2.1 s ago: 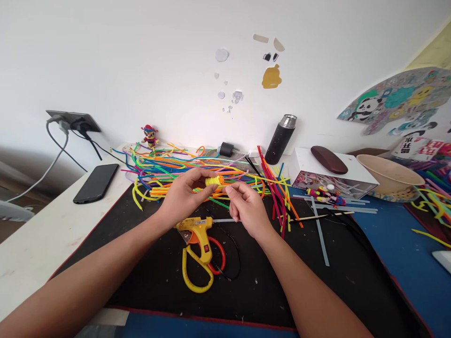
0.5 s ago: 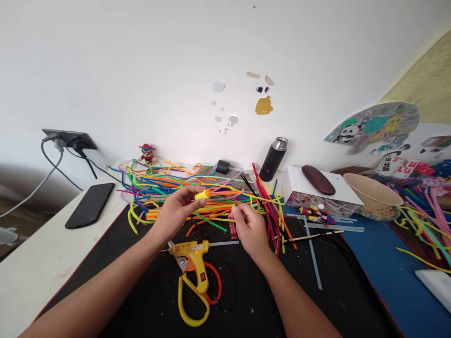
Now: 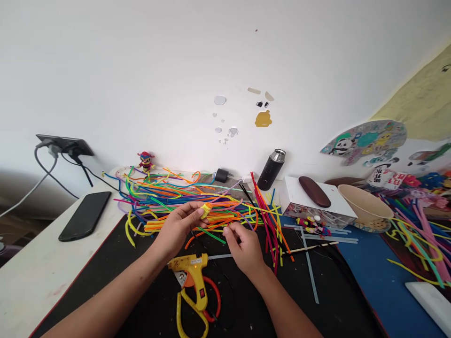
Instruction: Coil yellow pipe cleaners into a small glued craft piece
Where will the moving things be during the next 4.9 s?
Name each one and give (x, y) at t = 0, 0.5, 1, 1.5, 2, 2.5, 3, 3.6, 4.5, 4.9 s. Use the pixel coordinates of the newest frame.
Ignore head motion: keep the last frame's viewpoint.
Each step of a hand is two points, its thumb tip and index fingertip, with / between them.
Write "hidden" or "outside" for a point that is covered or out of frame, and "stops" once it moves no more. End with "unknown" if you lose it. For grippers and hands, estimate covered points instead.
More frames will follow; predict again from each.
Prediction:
yellow and orange coiled pipe cleaner piece: (204, 210) (204, 210) (212, 221) (217, 229) (216, 229) (215, 232) stops
left hand: (206, 210)/(207, 208) (203, 206)/(204, 210) (213, 216)/(212, 218) (219, 221)/(218, 228) (221, 228)/(217, 228) (223, 231)/(216, 231) (221, 229)/(218, 229) (219, 235)/(217, 232) stops
right hand: (225, 231)/(226, 241) (220, 234)/(223, 246) (228, 223)/(225, 230) (225, 227)/(222, 228) (222, 231)/(220, 231) (221, 232)/(221, 235) (221, 231)/(222, 235) (217, 237)/(219, 239) stops

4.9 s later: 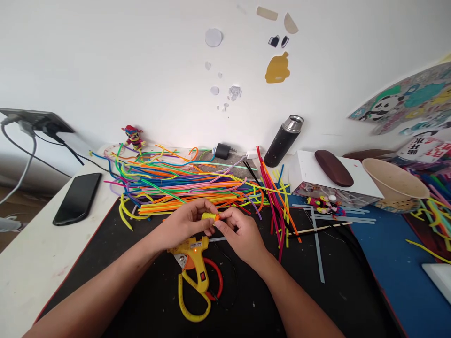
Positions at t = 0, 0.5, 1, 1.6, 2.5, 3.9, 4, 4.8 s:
yellow and orange coiled pipe cleaner piece: (211, 218) (211, 218) (203, 203) (200, 203) (219, 238) (199, 220) (202, 228) (198, 228)
long yellow pipe cleaner: hidden hidden hidden hidden hidden (229, 270) (251, 279) (244, 284)
left hand: (219, 221)/(216, 217) (213, 221)/(213, 216) (203, 206)/(202, 201) (196, 205)/(198, 198) (220, 241)/(220, 230) (199, 217)/(205, 217) (203, 224)/(210, 224) (196, 228)/(208, 220)
right hand: (218, 221)/(220, 223) (217, 221)/(218, 221) (225, 209)/(224, 214) (269, 193)/(267, 194) (260, 191)/(261, 193) (219, 255)/(230, 256) (217, 253)/(225, 253) (218, 238)/(216, 241)

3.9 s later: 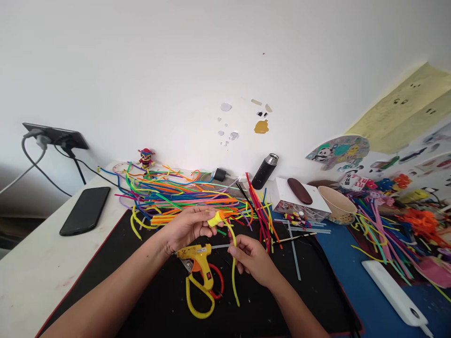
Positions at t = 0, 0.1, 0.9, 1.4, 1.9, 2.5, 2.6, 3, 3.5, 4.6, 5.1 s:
yellow and orange coiled pipe cleaner piece: (216, 219) (219, 223) (217, 223) (217, 217) (218, 218) (215, 214) (215, 214) (216, 216) (218, 217) (221, 224) (221, 230)
long yellow pipe cleaner: (234, 261) (250, 263) (246, 266) (246, 261) (245, 261) (244, 265) (245, 266) (246, 267) (246, 265) (237, 269) (224, 280)
left hand: (217, 215)/(219, 217) (221, 219)/(223, 223) (219, 220)/(222, 219) (218, 215)/(224, 208) (220, 216)/(221, 212) (216, 209)/(219, 206) (216, 207)/(220, 207) (221, 215)/(221, 213) (223, 215)/(220, 220) (225, 225)/(226, 227) (224, 229)/(226, 234)
right hand: (228, 247)/(232, 254) (227, 245)/(229, 251) (228, 233)/(222, 241) (234, 226)/(227, 233) (234, 225)/(225, 228) (238, 224)/(226, 230) (236, 225)/(225, 230) (239, 227)/(224, 234) (236, 226)/(220, 232) (237, 224)/(219, 238) (225, 228)/(206, 246)

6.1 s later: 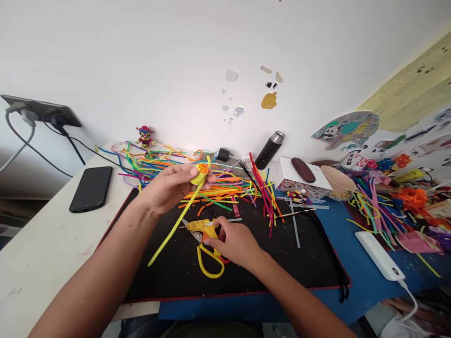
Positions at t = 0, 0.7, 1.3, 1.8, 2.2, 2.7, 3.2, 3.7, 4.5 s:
yellow and orange coiled pipe cleaner piece: (200, 174) (243, 230) (241, 209) (247, 214) (245, 217) (223, 192) (223, 192) (226, 195) (229, 200)
long yellow pipe cleaner: (181, 216) (203, 269) (214, 252) (225, 253) (218, 254) (194, 242) (190, 247) (200, 243) (192, 247)
yellow hot glue gun: (206, 230) (225, 215) (244, 201) (245, 196) (250, 197) (273, 196) (267, 202) (269, 203) (260, 206)
left hand: (200, 171)/(208, 177) (244, 228)/(250, 235) (244, 207)/(249, 211) (250, 212)/(254, 219) (249, 218)/(254, 225) (227, 192)/(231, 198) (226, 190)/(230, 198) (229, 194)/(231, 200) (237, 203)/(227, 210)
right hand: (205, 241)/(213, 228) (220, 230)/(222, 218) (244, 206)/(246, 204) (243, 202)/(244, 208) (245, 204)/(240, 209) (279, 199)/(252, 207) (273, 201)/(251, 214) (270, 203)/(250, 212) (254, 204)/(246, 222)

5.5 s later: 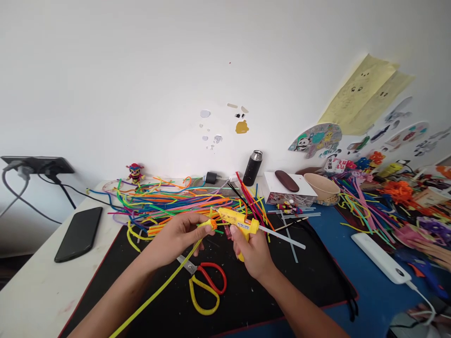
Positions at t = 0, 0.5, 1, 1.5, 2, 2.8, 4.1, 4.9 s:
yellow and orange coiled pipe cleaner piece: (210, 225) (209, 225) (209, 224) (210, 226) (211, 227) (211, 226) (211, 228) (187, 210)
long yellow pipe cleaner: (166, 283) (163, 284) (163, 286) (162, 287) (163, 287) (163, 287) (163, 284) (137, 277)
yellow hot glue gun: (240, 224) (239, 225) (237, 227) (239, 226) (240, 226) (238, 229) (243, 229) (236, 237)
left hand: (216, 227)/(214, 235) (215, 226)/(212, 234) (215, 227)/(212, 232) (215, 227)/(213, 235) (216, 228)/(213, 235) (216, 228)/(213, 233) (216, 228)/(213, 236) (188, 212)/(189, 218)
right hand: (232, 225)/(231, 241) (230, 225)/(231, 241) (229, 229)/(231, 243) (231, 227)/(237, 247) (232, 228)/(237, 246) (229, 231)/(235, 248) (234, 229)/(235, 246) (227, 238)/(227, 252)

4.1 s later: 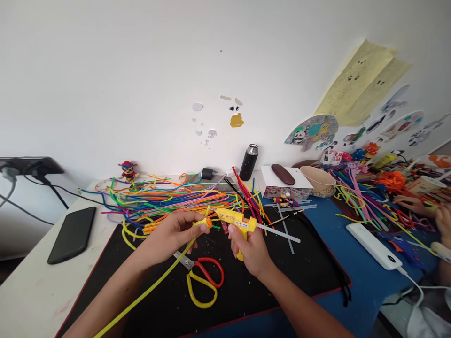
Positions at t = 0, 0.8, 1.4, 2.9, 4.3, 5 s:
yellow and orange coiled pipe cleaner piece: (205, 224) (179, 208) (174, 203) (207, 214) (200, 217) (199, 220)
long yellow pipe cleaner: (156, 283) (127, 277) (119, 277) (188, 276) (235, 251) (240, 252)
yellow hot glue gun: (238, 223) (232, 232) (213, 240) (211, 247) stops
left hand: (210, 225)/(208, 232) (180, 209)/(182, 216) (173, 204)/(175, 212) (209, 213)/(215, 216) (203, 209)/(209, 203) (203, 206)/(215, 209)
right hand: (229, 225)/(231, 241) (222, 234)/(223, 246) (207, 233)/(205, 252) (208, 218)/(203, 235) (218, 229)/(225, 239) (220, 230)/(225, 238)

